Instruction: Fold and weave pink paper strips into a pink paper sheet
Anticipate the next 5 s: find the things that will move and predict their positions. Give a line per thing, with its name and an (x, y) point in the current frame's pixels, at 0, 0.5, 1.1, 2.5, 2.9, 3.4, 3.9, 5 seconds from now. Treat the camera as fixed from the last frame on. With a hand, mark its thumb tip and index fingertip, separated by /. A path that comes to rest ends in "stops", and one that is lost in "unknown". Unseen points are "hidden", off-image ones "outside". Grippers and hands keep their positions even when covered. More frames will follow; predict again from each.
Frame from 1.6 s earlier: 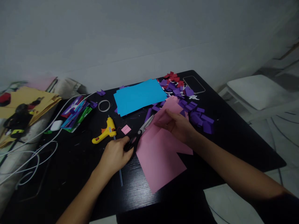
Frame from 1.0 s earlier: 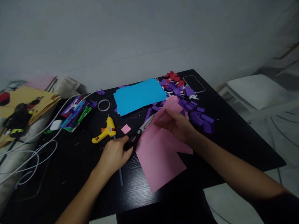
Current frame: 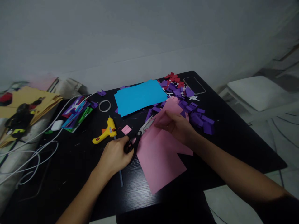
black-handled scissors: (140, 133) (140, 133) (140, 132) (130, 125) (136, 127) (140, 128) (141, 129) (139, 138)
folded pink paper strips: (163, 116) (163, 117) (162, 117) (162, 120) (162, 128) (157, 132) (155, 134) (146, 144)
left hand: (131, 146)/(127, 150) (131, 146)/(128, 150) (131, 146)/(128, 150) (129, 137)/(123, 145) (130, 140)/(127, 140) (132, 141)/(128, 138) (134, 141)/(130, 137) (140, 142)/(138, 148)
right hand: (164, 110)/(163, 114) (164, 111)/(164, 116) (163, 111)/(164, 116) (162, 113)/(165, 117) (158, 124)/(161, 125) (154, 128)/(157, 127) (154, 130)/(153, 126) (146, 145)/(150, 143)

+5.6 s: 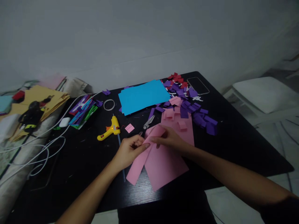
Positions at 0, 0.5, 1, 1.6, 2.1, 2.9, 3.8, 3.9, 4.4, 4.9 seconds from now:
folded pink paper strips: (144, 152) (145, 128) (145, 128) (144, 129) (144, 129) (143, 128) (142, 148) (143, 150) (138, 169) (136, 168)
left hand: (149, 144)/(145, 148) (132, 130)/(132, 134) (126, 126)/(126, 125) (133, 134)/(130, 130) (133, 135)/(132, 130) (130, 130)/(130, 131) (132, 131)/(127, 122) (133, 132)/(128, 122) (145, 146)/(143, 131) (152, 148)/(152, 138)
right hand: (149, 140)/(152, 138) (159, 121)/(162, 120) (155, 134)/(154, 123) (154, 130)/(154, 124) (154, 128)/(154, 123) (157, 124)/(157, 125) (150, 156)/(151, 155) (149, 148)/(151, 150) (149, 140)/(151, 145) (148, 141)/(152, 145)

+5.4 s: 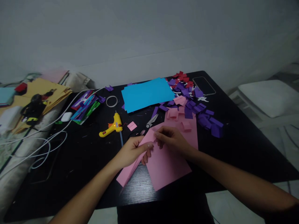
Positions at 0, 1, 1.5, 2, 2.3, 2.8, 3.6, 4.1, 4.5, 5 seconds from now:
folded pink paper strips: (136, 158) (133, 164) (132, 165) (134, 163) (133, 166) (131, 167) (131, 168) (131, 167) (131, 168) (134, 171)
right hand: (154, 133)/(157, 139) (152, 139)/(156, 146) (152, 139)/(155, 145) (151, 145)/(151, 142) (151, 145)/(151, 141) (151, 145)/(151, 144) (150, 147)/(151, 145) (150, 145)/(151, 144) (150, 144)/(151, 144) (150, 144)/(154, 147)

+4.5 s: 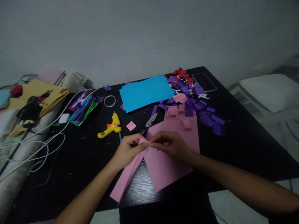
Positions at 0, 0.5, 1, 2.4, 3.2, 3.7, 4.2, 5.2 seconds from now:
folded pink paper strips: (130, 170) (134, 173) (137, 164) (144, 143) (156, 151) (155, 151) (155, 163) (159, 174)
left hand: (149, 142)/(148, 147) (151, 142)/(147, 148) (153, 142)/(153, 148) (135, 130)/(129, 121) (146, 135)/(141, 129) (147, 136)/(142, 131) (149, 138)/(143, 146) (154, 148)/(149, 156)
right hand: (149, 144)/(151, 144) (150, 145)/(154, 147) (153, 140)/(157, 143) (153, 155)/(151, 153) (147, 142)/(146, 153) (147, 144)/(148, 154) (147, 148)/(153, 154) (149, 142)/(154, 146)

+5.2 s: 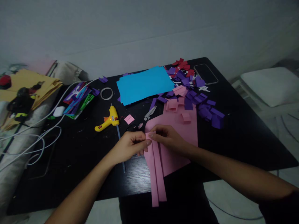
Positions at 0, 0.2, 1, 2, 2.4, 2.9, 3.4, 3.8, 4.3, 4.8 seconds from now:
folded pink paper strips: (156, 166) (158, 164) (159, 164) (163, 169) (165, 170) stops
left hand: (152, 141)/(147, 149) (152, 142)/(148, 149) (152, 141)/(149, 148) (147, 138)/(148, 133) (148, 139)/(148, 136) stops

